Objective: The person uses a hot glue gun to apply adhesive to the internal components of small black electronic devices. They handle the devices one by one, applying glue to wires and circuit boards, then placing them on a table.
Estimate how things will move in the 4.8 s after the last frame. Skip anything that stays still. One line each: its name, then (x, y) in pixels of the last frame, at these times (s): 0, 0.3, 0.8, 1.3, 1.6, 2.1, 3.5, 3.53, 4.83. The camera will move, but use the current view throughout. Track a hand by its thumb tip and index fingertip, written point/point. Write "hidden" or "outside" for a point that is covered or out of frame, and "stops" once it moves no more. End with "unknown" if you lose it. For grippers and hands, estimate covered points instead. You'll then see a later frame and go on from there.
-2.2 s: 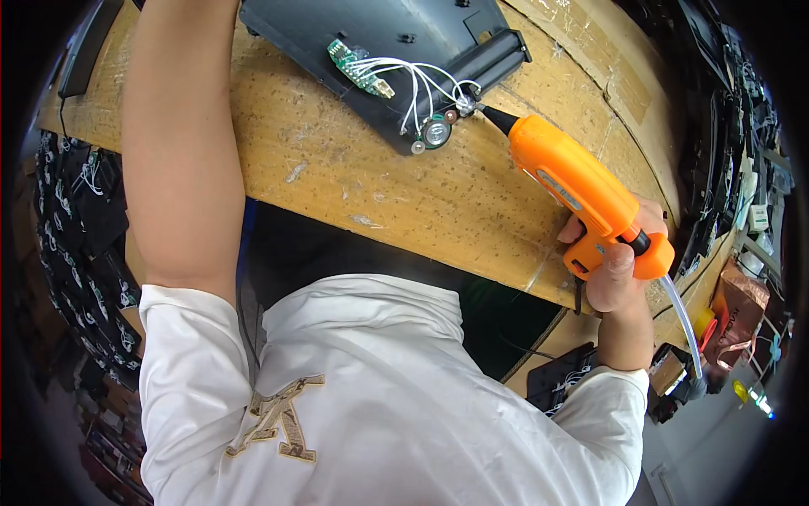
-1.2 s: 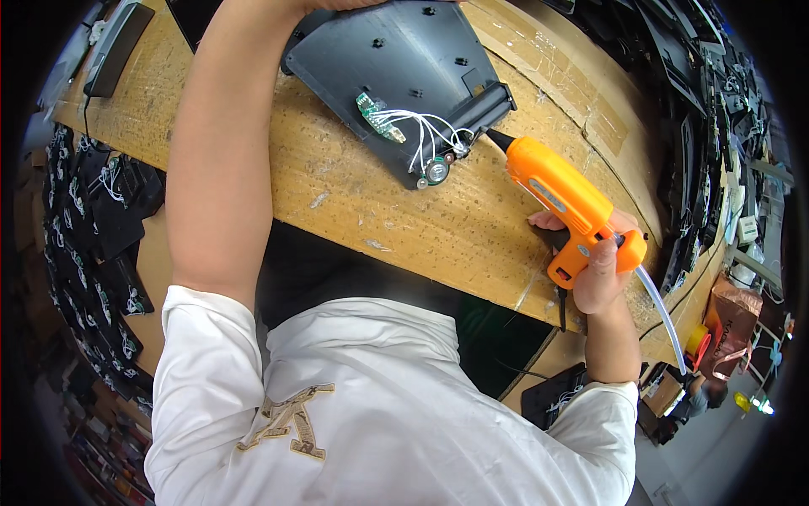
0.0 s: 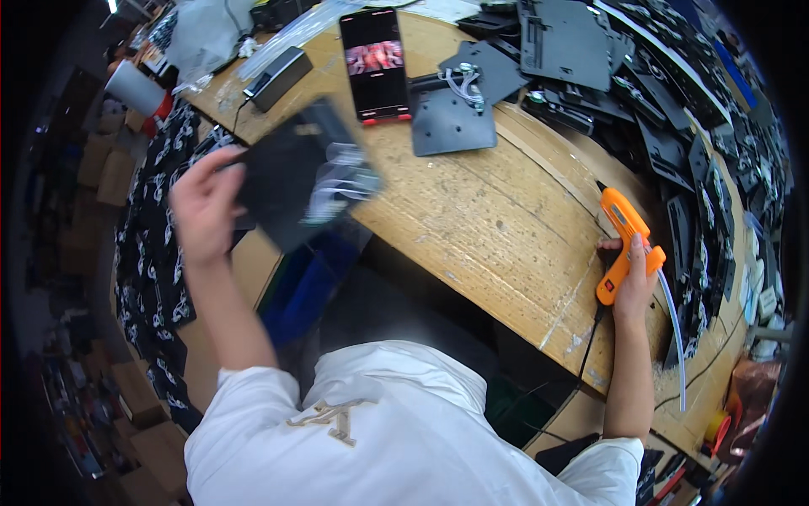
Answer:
orange hot glue gun: (627, 234) (633, 229) (641, 227) (643, 228) (642, 224) (642, 225) (632, 229) (630, 228) (649, 222)
black plastic panel with wires: (303, 175) (100, 280) (141, 220) hidden hidden hidden hidden hidden hidden
left hand: (239, 169)/(239, 152) (93, 313)/(91, 313) (126, 238)/(126, 237) (163, 220)/(164, 207) (180, 200)/(176, 198) (135, 485)/(144, 487) (186, 480)/(196, 488) (211, 484)/(221, 492) (303, 341)/(296, 331)
right hand: (637, 236)/(623, 227) (645, 234)/(630, 225) (654, 232)/(637, 222) (654, 235)/(642, 224) (656, 232)/(644, 222) (647, 232)/(634, 228) (624, 229)/(620, 215) (625, 228)/(621, 215) (656, 233)/(644, 227)

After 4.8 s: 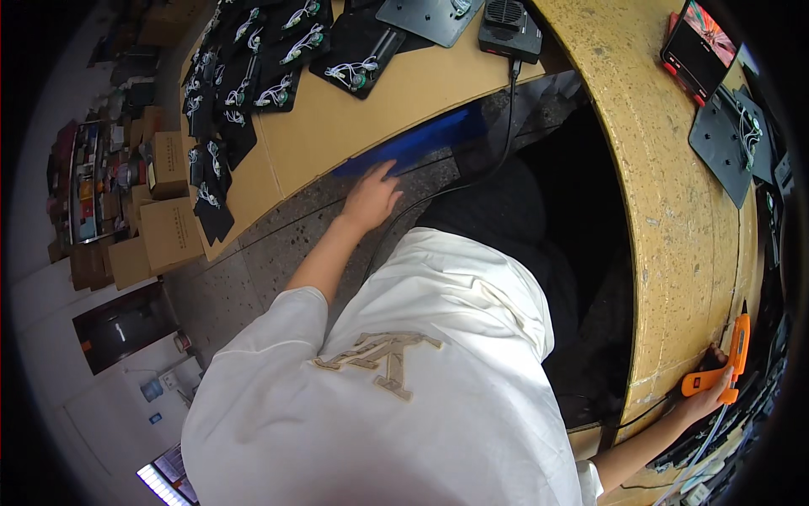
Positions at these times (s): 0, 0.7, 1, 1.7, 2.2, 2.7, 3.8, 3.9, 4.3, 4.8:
orange hot glue gun: (733, 357) (732, 351) (732, 354) (723, 358) (724, 349) (722, 350) (720, 348) (719, 351) (724, 373) (699, 348)
black plastic panel with wires: (726, 145) (726, 145) (726, 145) (726, 145) (726, 145) (726, 145) (731, 123) (736, 138) (724, 238) (727, 239)
left hand: (398, 193)/(396, 177) (381, 199)/(378, 198) (363, 167)/(373, 168) (370, 222)/(371, 208) outside outside (707, 156)/(719, 124) (708, 165)/(721, 132) (697, 249)/(711, 225) (687, 243)/(707, 246)
right hand: (730, 371)/(727, 354) (728, 367)/(723, 352) (728, 366)/(724, 352) (718, 369)/(724, 355) (719, 357)/(722, 343) (718, 358)/(718, 345) (714, 356)/(719, 341) (713, 360)/(719, 344) (711, 408)/(709, 376) (695, 379)/(683, 364)

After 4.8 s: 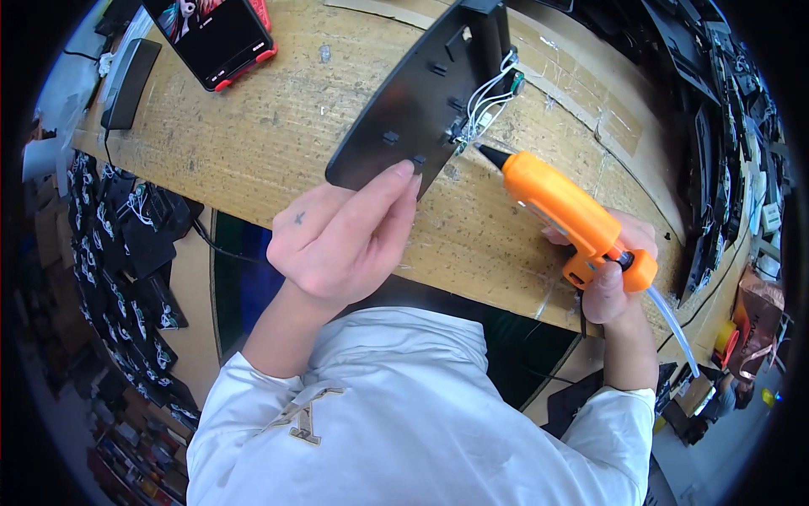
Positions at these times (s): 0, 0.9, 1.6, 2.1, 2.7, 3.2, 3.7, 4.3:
orange hot glue gun: (571, 215) (551, 221) (543, 220) (642, 174) (636, 176) (564, 244) (564, 248) (569, 242)
black plastic panel with wires: (423, 108) (406, 98) (406, 96) (428, 143) (458, 166) (415, 128) stops
left hand: (397, 178)/(401, 162) (395, 182)/(391, 154) (396, 176)/(388, 152) (348, 101)/(327, 52) (360, 140)/(389, 95) (318, 104)/(336, 68) stops
right hand: (587, 272)/(577, 242) (540, 287)/(575, 253) (529, 274)/(572, 263) (683, 202)/(621, 197) (677, 211)/(615, 192) (599, 311)/(561, 259) (609, 317)/(570, 265) (600, 307)/(576, 264)

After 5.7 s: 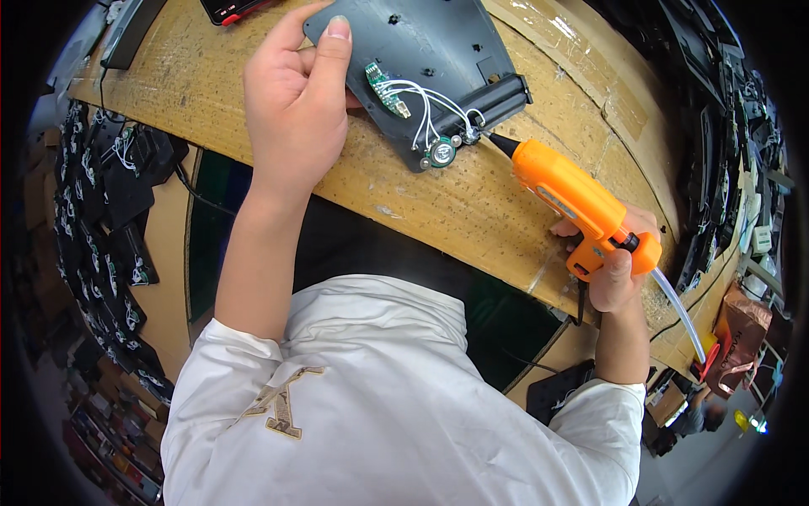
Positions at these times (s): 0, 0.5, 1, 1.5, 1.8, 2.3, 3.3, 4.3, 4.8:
orange hot glue gun: (578, 202) (565, 209) (566, 205) (578, 192) (562, 195) (618, 147) (664, 145) (645, 140) (655, 144)
black plastic panel with wires: (423, 70) (424, 65) (423, 64) (424, 60) (420, 58) (437, 66) (81, 164) hidden hidden
left hand: (337, 25)/(356, 11) (348, 22)/(359, 8) (349, 21)/(357, 11) (351, 23)/(360, 13) (345, 28)/(353, 15) (352, 35)/(358, 17) (50, 233)/(43, 216) outside unknown
right hand: (614, 259)/(572, 216) (597, 276)/(572, 222) (594, 270)/(572, 222) (577, 239)/(585, 230) (567, 234)/(578, 224) (657, 155)/(603, 158) (696, 165)/(658, 145) (674, 156)/(636, 130) (681, 161)/(641, 144)

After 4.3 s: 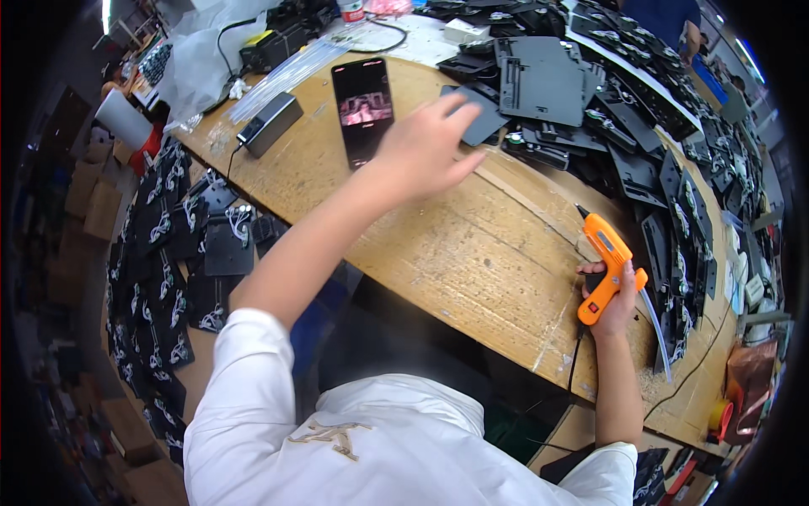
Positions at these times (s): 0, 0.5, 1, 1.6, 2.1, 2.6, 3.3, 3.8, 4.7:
orange hot glue gun: (609, 257) (615, 257) (567, 308) (555, 297) (556, 295) (556, 293) (554, 295) (550, 299) (558, 298)
black plastic panel with wires: (544, 80) (577, 78) (496, 224) (496, 209) (501, 206) (494, 206) (509, 205) (505, 207) (486, 209)
left hand: (474, 151)/(472, 103) (576, 119)/(573, 39) (493, 192)/(530, 173) (495, 218)/(510, 122) (481, 235)/(509, 128) (470, 227)/(479, 130) (477, 232)/(506, 130) (485, 225)/(507, 126) (417, 218)/(468, 176)
right hand: (630, 260)/(604, 252) (635, 262)/(606, 261) (606, 324)/(554, 312) (584, 316)/(549, 309) (584, 318)/(552, 315) (583, 318)/(555, 314) (570, 319)/(559, 323) (565, 328)/(559, 328) (597, 326)/(555, 318)

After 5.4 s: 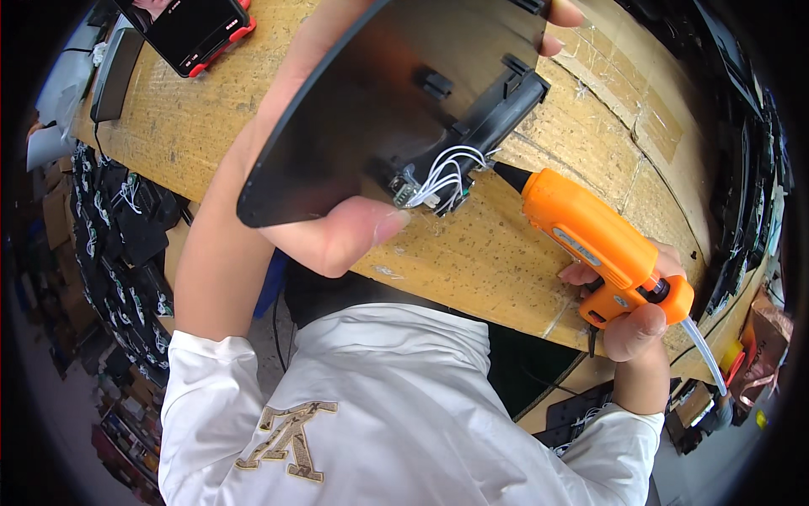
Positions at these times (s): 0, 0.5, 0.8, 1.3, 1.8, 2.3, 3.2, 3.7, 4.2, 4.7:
orange hot glue gun: (599, 240) (599, 241) (600, 242) (597, 244) (597, 243) (608, 238) (612, 231) (608, 230) (614, 248) (613, 245)
black plastic panel with wires: (398, 114) (405, 95) (407, 89) (419, 87) (429, 85) (436, 76) (455, 63) (455, 60) stops
left hand: (526, 110)/outside (506, 156)/outside (458, 173)/outside (414, 197)/outside (434, 202)/outside (367, 141)/outside (347, 84)/outside unknown
right hand: (650, 329)/(584, 253) (649, 328)/(586, 254) (654, 329)/(584, 251) (649, 310)/(585, 252) (649, 317)/(584, 246) (670, 319)/(587, 235) (673, 285)/(600, 218) (649, 283)/(593, 226) (661, 313)/(589, 228) (667, 313)/(585, 228)

